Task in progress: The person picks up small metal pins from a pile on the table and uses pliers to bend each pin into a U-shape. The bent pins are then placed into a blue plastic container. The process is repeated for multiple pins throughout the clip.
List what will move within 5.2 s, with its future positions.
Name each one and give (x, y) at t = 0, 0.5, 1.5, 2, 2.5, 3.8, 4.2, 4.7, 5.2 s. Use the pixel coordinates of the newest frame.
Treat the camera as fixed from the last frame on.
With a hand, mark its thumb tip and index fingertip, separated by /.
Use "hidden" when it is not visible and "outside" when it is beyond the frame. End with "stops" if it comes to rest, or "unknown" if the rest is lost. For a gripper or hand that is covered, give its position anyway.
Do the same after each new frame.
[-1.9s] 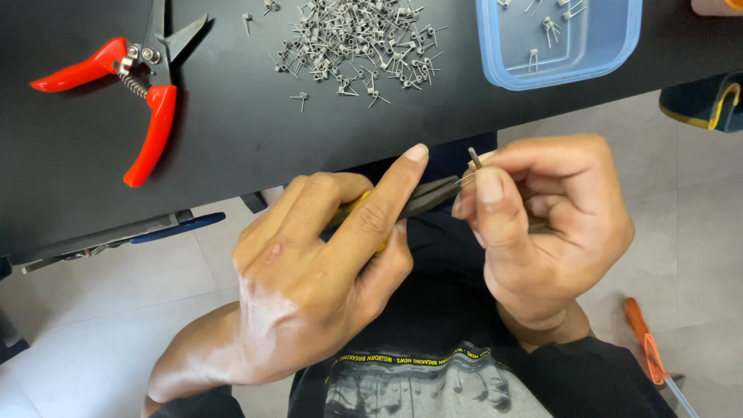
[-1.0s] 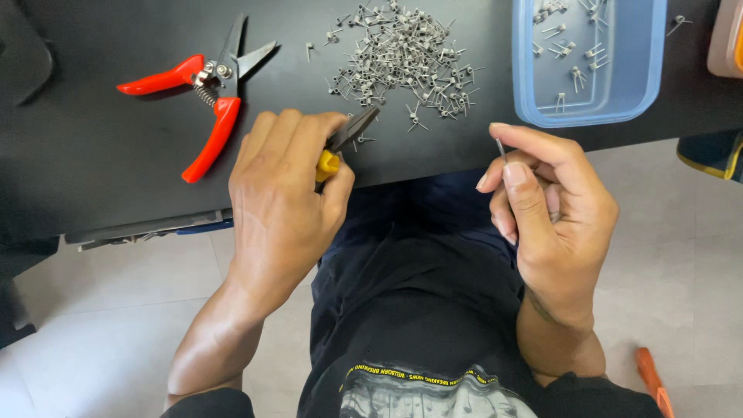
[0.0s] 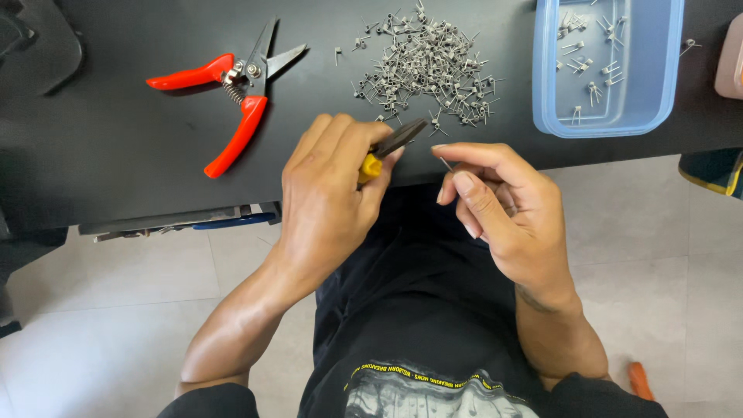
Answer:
yellow-handled pliers: (378, 157) (385, 212) (446, 222) (443, 232) (447, 225) (451, 222) (401, 181) (398, 179) (432, 208)
thin metal rod tool with black handle: (454, 173) (469, 219) (514, 192) (527, 229) (526, 208) (528, 198) (596, 163) (463, 199) (512, 183)
small metal spring pin: (418, 166) (452, 201) (511, 186) (523, 212) (526, 191) (523, 195) hidden hidden hidden
small metal spring pin: (402, 141) (402, 141) (402, 141) (402, 141) (402, 141) (402, 141) (402, 141) (431, 159) (496, 170)
left hand: (384, 159)/(387, 141) (445, 202)/(433, 191) (447, 218)/(470, 173) (445, 220)/(478, 188) (442, 218)/(472, 184) (441, 211)/(477, 177) (408, 174)/(429, 139) (438, 161)/(433, 158) (453, 200)/(456, 164)
right hand: (457, 175)/(439, 149) (484, 217)/(454, 185) (515, 194)/(527, 182) (541, 205)/(533, 207) (545, 201)/(536, 193) (538, 193)/(542, 194) (612, 153)/(606, 154) (473, 186)/(441, 160) (504, 178)/(502, 164)

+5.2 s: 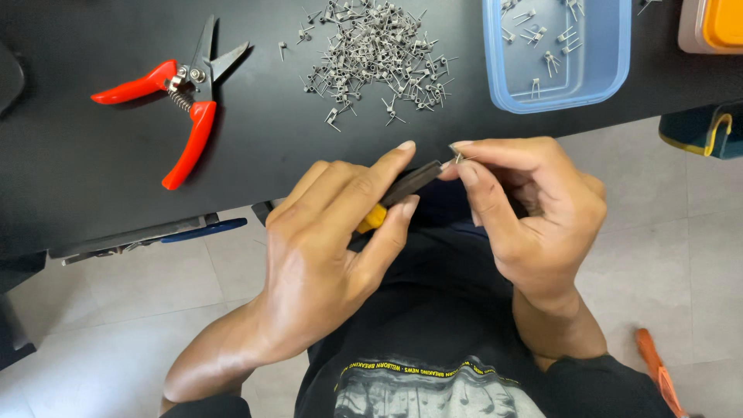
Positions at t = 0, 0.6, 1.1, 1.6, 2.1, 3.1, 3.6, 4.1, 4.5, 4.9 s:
yellow-handled pliers: (385, 206) (412, 214) (405, 226) (419, 216) (416, 228) (367, 143) (394, 163) (408, 187) (423, 205) (423, 222)
thin metal rod tool with black handle: (470, 172) (478, 171) (484, 211) (485, 201) (502, 209) (559, 135) (464, 180) (494, 158) (493, 166) (500, 183)
small metal spring pin: (459, 158) (471, 168) (474, 190) (479, 183) (495, 193) (561, 103) hidden hidden hidden hidden
small metal spring pin: (391, 111) (391, 111) (391, 111) (391, 111) (391, 111) (423, 145) (439, 162) (484, 147) (486, 162) (493, 177)
left hand: (407, 195)/(405, 158) (411, 210)/(428, 162) (411, 215)/(435, 179) (417, 208)/(440, 171) (413, 219)/(443, 186) (380, 136)/(381, 115) (425, 153)/(419, 153) (433, 185)/(435, 131) (428, 202)/(447, 152) (430, 216)/(450, 172)
right hand: (461, 167)/(459, 152) (480, 178)/(489, 164) (487, 193)/(481, 192) (498, 191)/(496, 181) (509, 179)/(495, 193) (573, 122)/(572, 111) (452, 171)/(450, 163) (487, 151)/(489, 142) (492, 167)/(503, 154) (511, 177)/(514, 169)

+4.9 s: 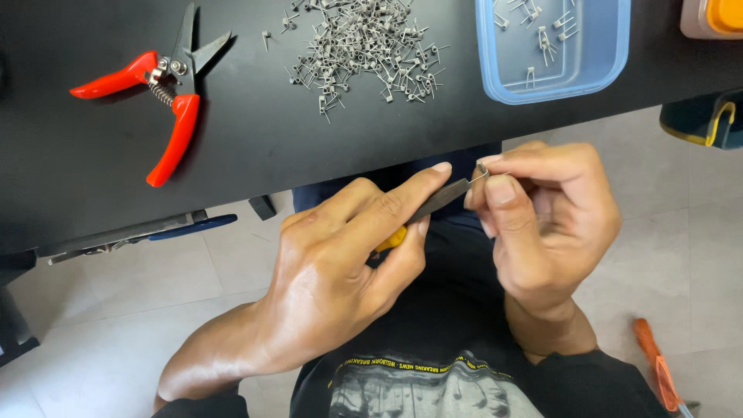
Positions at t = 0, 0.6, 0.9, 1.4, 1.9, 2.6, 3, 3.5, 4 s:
yellow-handled pliers: (409, 221) (403, 211) (424, 204) (424, 211) (411, 212) (382, 192) (381, 100) (385, 115) (357, 140)
thin metal rod tool with black handle: (489, 180) (494, 190) (490, 192) (490, 198) (498, 199) (518, 161) (509, 131) (478, 139) (438, 150)
small metal spring pin: (482, 173) (490, 165) (487, 172) (484, 179) (492, 182) (517, 155) hidden hidden hidden
left hand: (417, 214)/(435, 169) (410, 206)/(427, 162) (422, 196)/(446, 155) (419, 200)/(446, 163) (405, 202)/(438, 173) (384, 172)/(407, 135) (394, 93)/(375, 90) (367, 112)/(379, 98) (366, 139)/(355, 128)
right hand: (500, 174)/(503, 165) (513, 185)/(497, 165) (509, 177)/(504, 171) (500, 184)/(503, 181) (502, 172)/(487, 183) (531, 155)/(531, 164) (521, 127)/(516, 88) (485, 137)/(469, 112) (443, 150)/(426, 125)

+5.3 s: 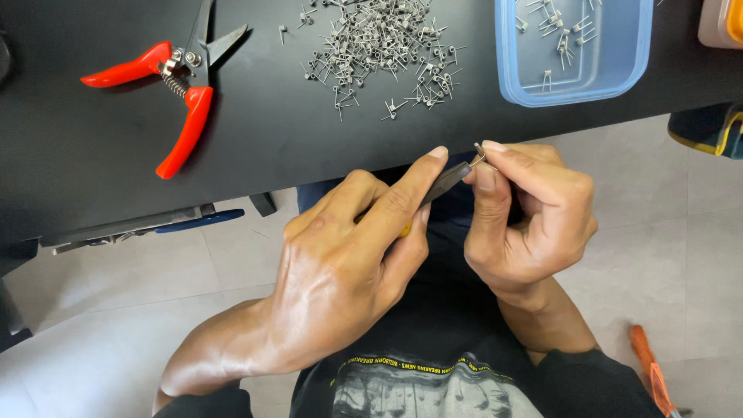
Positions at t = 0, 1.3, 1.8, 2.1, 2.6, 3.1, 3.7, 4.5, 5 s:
yellow-handled pliers: (418, 204) (437, 207) (432, 200) (432, 201) (369, 134) (383, 178) (401, 185) (417, 214) (412, 208)
thin metal rod tool with black handle: (486, 164) (504, 197) (509, 188) (511, 167) (582, 119) (442, 179) (488, 152) (494, 171) (496, 179)
small metal spring pin: (478, 158) (500, 178) (507, 171) (504, 166) hidden hidden hidden hidden hidden
small metal spring pin: (392, 108) (392, 108) (392, 108) (392, 108) (403, 119) (415, 131) (482, 142) (487, 168) (489, 163)
left hand: (418, 204)/(435, 154) (432, 198)/(463, 158) (421, 190)/(458, 157) (417, 186)/(453, 149) (379, 126)/(381, 107) (418, 145)/(408, 138) (414, 186)/(423, 131) (418, 210)/(439, 162) (415, 203)/(436, 162)
right hand: (486, 168)/(499, 155) (521, 177)/(515, 175) (516, 164)/(508, 175) (517, 166)/(525, 167) (591, 113)/(608, 69) (450, 166)/(418, 137) (486, 152)/(487, 139) (501, 175)/(510, 159) (501, 187)/(494, 170)

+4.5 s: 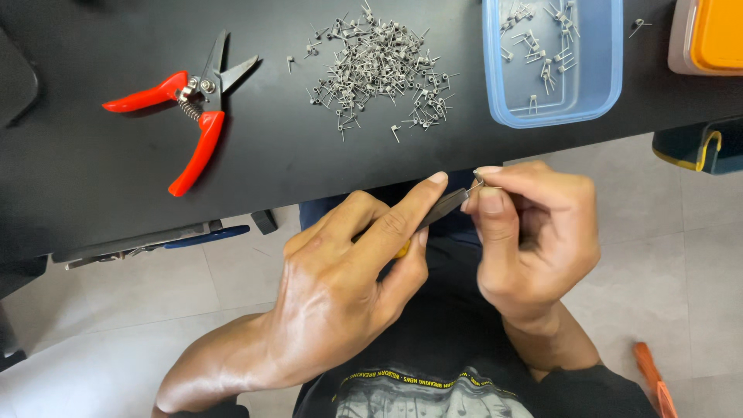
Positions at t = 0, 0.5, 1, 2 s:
yellow-handled pliers: (416, 228) (411, 222) (433, 220) (424, 223)
thin metal rod tool with black handle: (485, 188) (487, 195) (494, 208) (506, 194)
small metal spring pin: (477, 185) (479, 181) (489, 188) (499, 195)
left hand: (416, 225)/(435, 180) (413, 218)/(431, 180) (430, 215)/(453, 178) (409, 208)/(445, 181)
right hand: (491, 191)/(499, 177) (492, 202)/(485, 187) (507, 194)/(502, 189) (518, 187)/(523, 188)

